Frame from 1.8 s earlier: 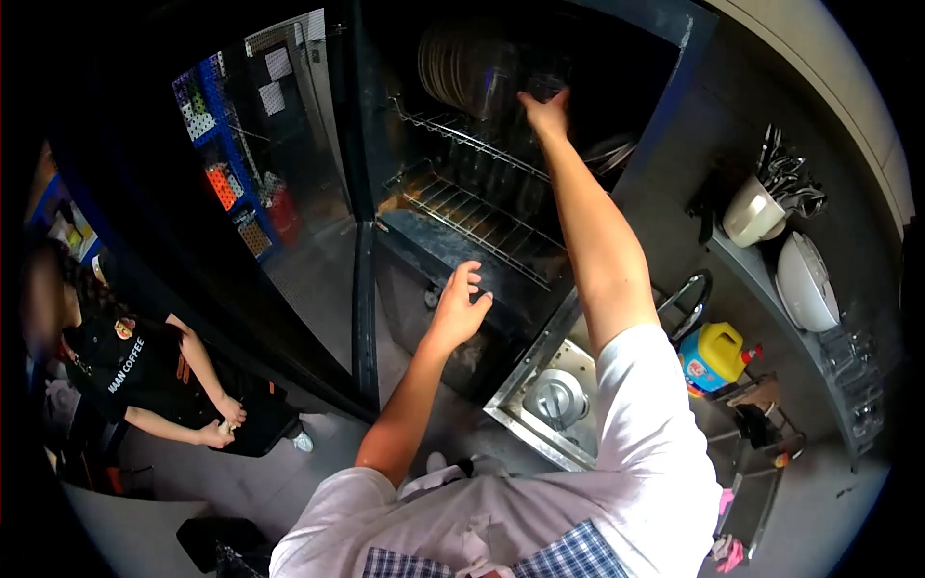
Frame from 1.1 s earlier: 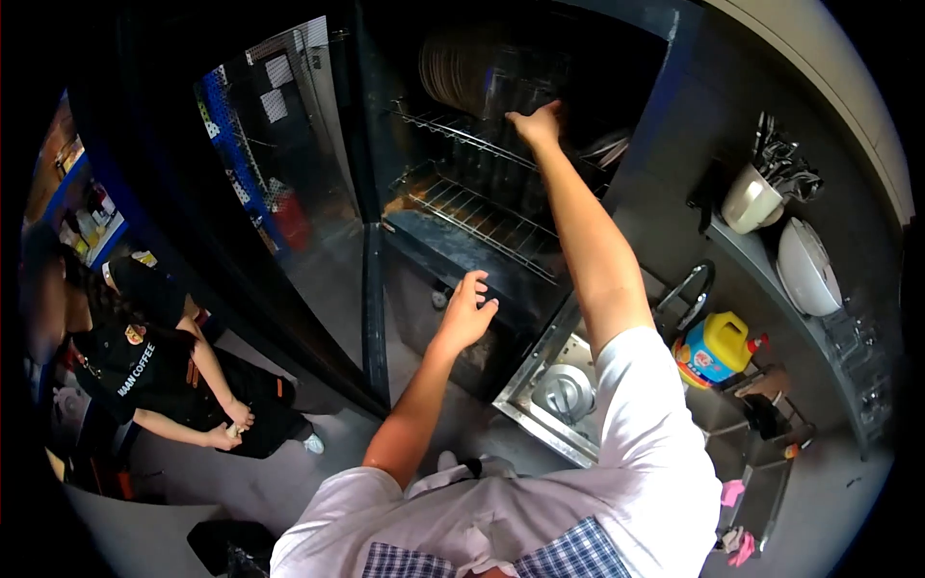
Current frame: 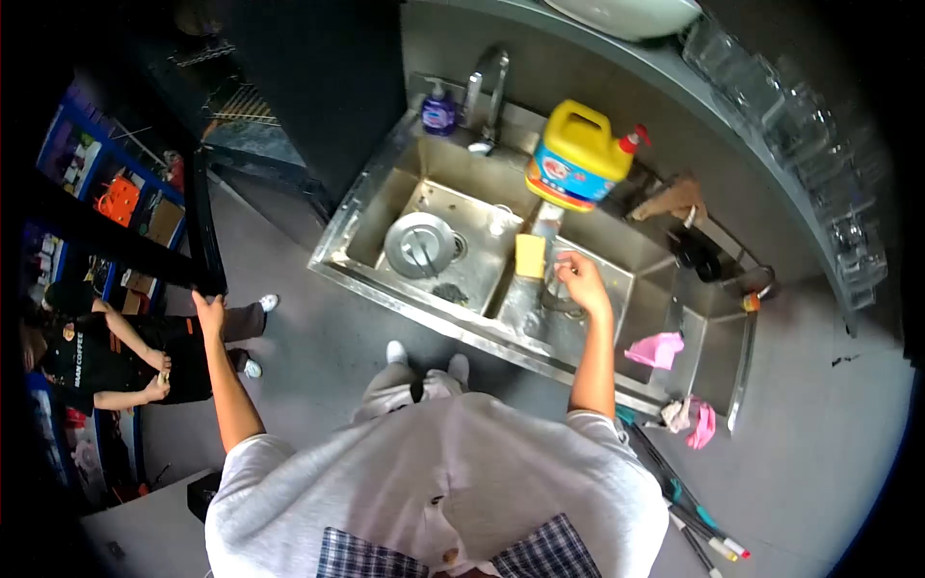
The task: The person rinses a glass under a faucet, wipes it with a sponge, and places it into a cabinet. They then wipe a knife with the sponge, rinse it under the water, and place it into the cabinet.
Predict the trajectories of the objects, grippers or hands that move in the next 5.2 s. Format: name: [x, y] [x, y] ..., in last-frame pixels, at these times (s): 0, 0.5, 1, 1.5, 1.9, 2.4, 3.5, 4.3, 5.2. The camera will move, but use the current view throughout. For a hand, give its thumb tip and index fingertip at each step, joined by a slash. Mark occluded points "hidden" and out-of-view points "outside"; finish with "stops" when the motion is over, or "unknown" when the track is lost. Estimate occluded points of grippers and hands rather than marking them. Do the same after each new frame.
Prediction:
black glass-paneled cabinet door: [116, 152] [260, 82] [129, 169] stops
left hand: [219, 295]/[201, 283] [308, 187]/[289, 165] [309, 308]/[309, 304] [341, 439]/[340, 436] [316, 439]/[318, 434] [347, 455]/[347, 452] [347, 443]/[347, 438] [350, 420]/[353, 419] [364, 438]/[370, 438]
right hand: [558, 266]/[558, 260] [543, 266]/[555, 259] [462, 241]/[461, 242] [435, 269]/[442, 267] [431, 268]/[438, 265] [441, 275]/[441, 278] [455, 229]/[456, 225] [456, 236]/[454, 237] [462, 272]/[460, 270]

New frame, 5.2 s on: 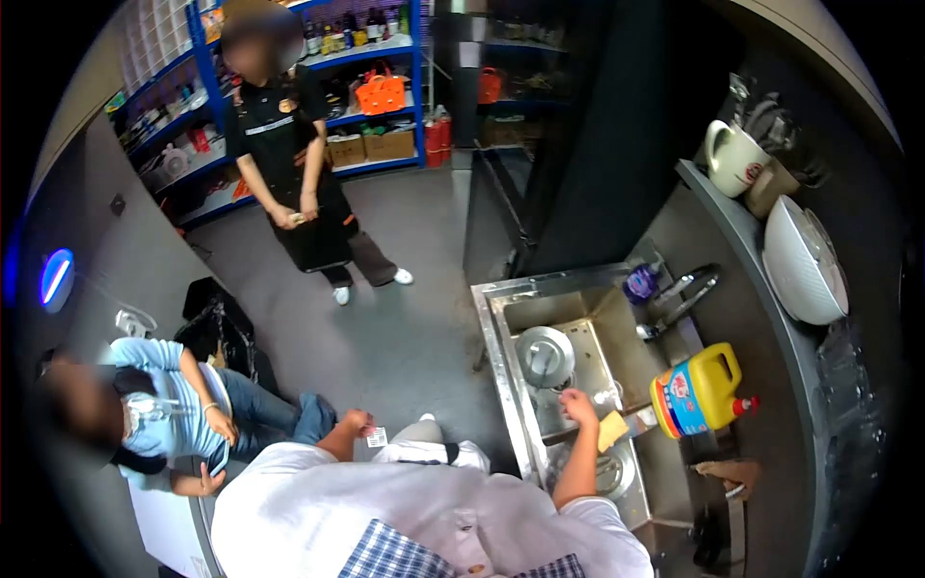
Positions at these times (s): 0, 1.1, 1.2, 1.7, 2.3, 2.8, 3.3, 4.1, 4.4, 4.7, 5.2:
left hand: [369, 416]/[372, 420] [375, 398]/[380, 405] [376, 396]/[382, 403] [374, 393]/[379, 398] [378, 404]/[376, 403] [381, 389]/[384, 392] [373, 394]/[377, 398] [380, 394]/[382, 397] [404, 381]/[406, 383] [372, 399]/[375, 406] [356, 377]/[356, 380]
right hand: [559, 396]/[559, 395] [594, 381]/[588, 372] [595, 385]/[587, 375] [590, 387]/[585, 379] [593, 394]/[588, 388] [605, 400]/[594, 411] [610, 396]/[603, 404] [616, 397]/[602, 412] [577, 378]/[571, 367] [559, 385]/[565, 376] [562, 420]/[563, 416]

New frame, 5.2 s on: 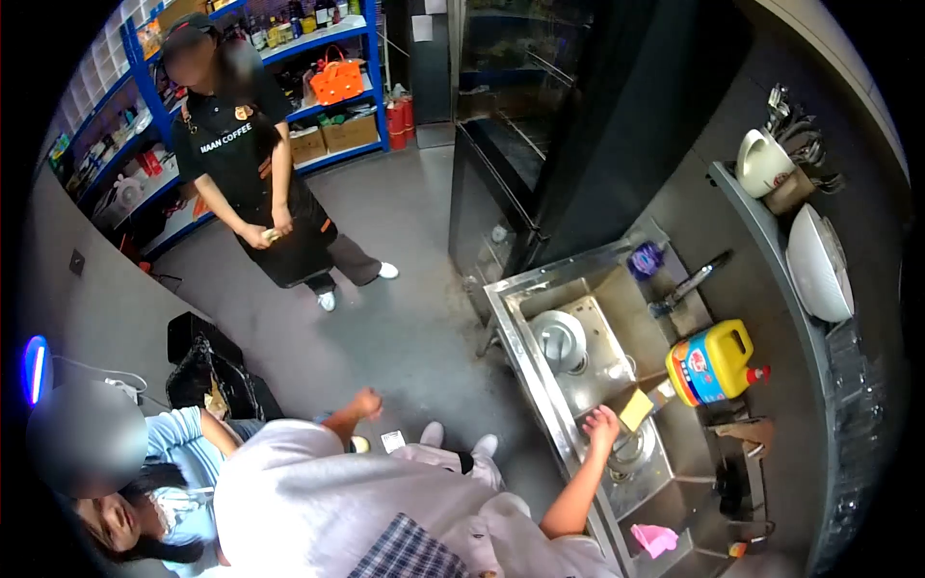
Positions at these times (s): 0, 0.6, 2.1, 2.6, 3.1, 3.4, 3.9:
yellow and green sponge: [636, 410] [636, 410] [609, 354] [626, 371] [628, 417] [641, 411] [641, 411]
left hand: [378, 402]/[378, 405] [525, 338]/[529, 335] [628, 325]/[635, 351] [619, 338]/[616, 356] [579, 330]/[575, 326] [569, 330]/[568, 333] [559, 335]/[563, 331]
right hand: [599, 412]/[599, 407] [634, 425]/[651, 427] [606, 367]/[638, 341] [620, 384]/[651, 363] [640, 390]/[659, 386] [609, 376]/[614, 372] [558, 365]/[562, 371]

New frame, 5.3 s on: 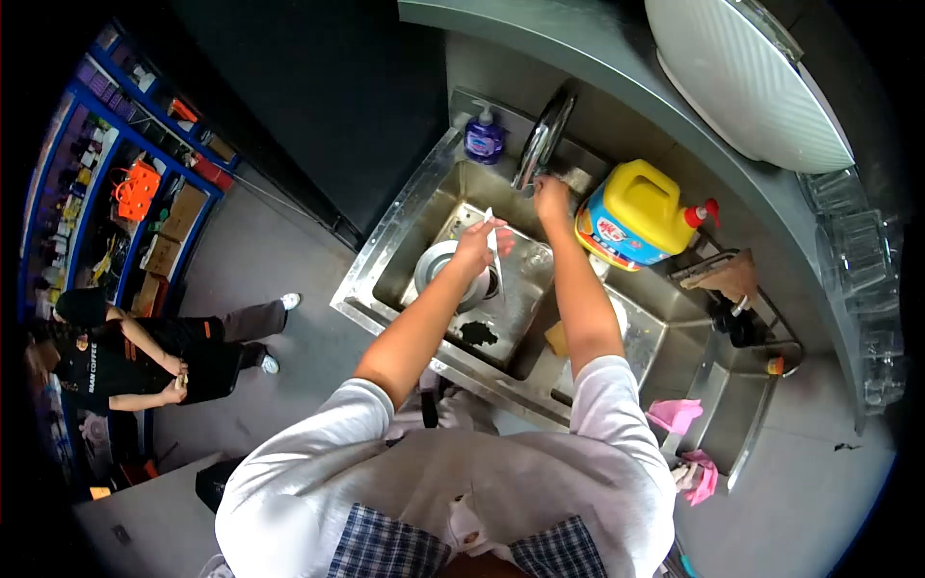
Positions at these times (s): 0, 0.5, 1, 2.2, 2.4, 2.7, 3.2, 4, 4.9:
yellow and green sponge: [558, 337] [558, 337] [558, 337] [558, 337] [558, 337] [558, 337] [558, 313] [528, 214] [518, 306]
silver table knife: [494, 253] [505, 259] [501, 259] [505, 241] [495, 244] [512, 248] [503, 265] [467, 265] [515, 337]
left hand: [493, 219]/[503, 224] [493, 220]/[503, 220] [507, 222]/[514, 225] [478, 250]/[480, 247] [484, 255]/[485, 257] [493, 260]/[496, 258] [491, 280]/[494, 278] [452, 282]/[453, 279] [513, 341]/[515, 345]
right hand: [536, 182]/[536, 179] [533, 196]/[533, 188] [540, 191]/[539, 190] [510, 235]/[511, 242] [500, 234]/[501, 243] [574, 281]/[588, 283] [557, 297]/[576, 306] [536, 197]/[548, 204] [530, 295]/[533, 294]

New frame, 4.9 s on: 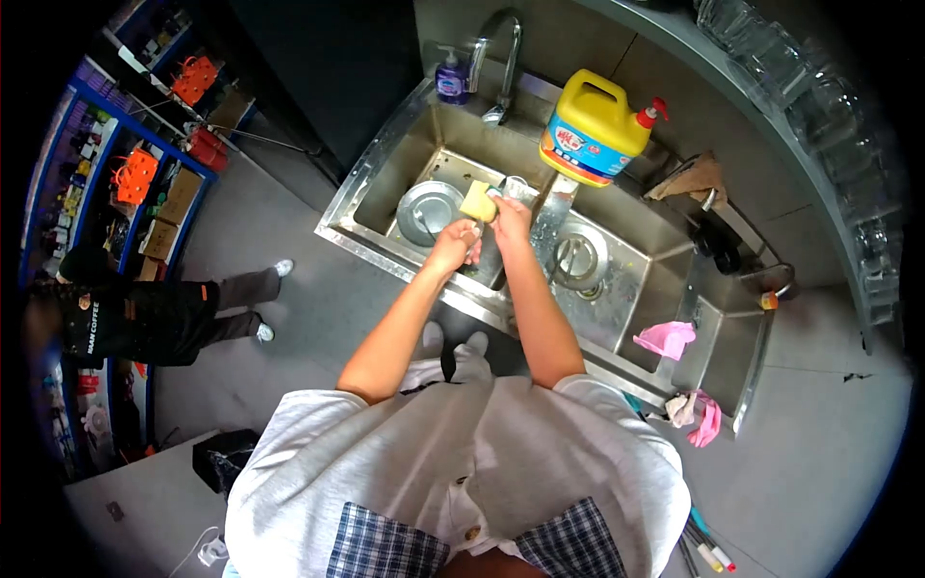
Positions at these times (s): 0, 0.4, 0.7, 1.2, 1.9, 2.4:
yellow and green sponge: [481, 201] [460, 205] [469, 172] [455, 183] [482, 184] [482, 188]
silver table knife: [478, 225] [471, 208] [466, 204] [445, 208] [459, 186] [446, 162]
left hand: [477, 229]/[480, 234] [467, 222]/[470, 227] [459, 222]/[459, 227] [437, 214]/[438, 221] [446, 205]/[453, 198] [447, 169]/[452, 185]
right hand: [493, 192]/[496, 192] [477, 198]/[479, 198] [489, 164]/[493, 165] [485, 173]/[484, 170] [508, 175]/[507, 172] [514, 184]/[514, 183]

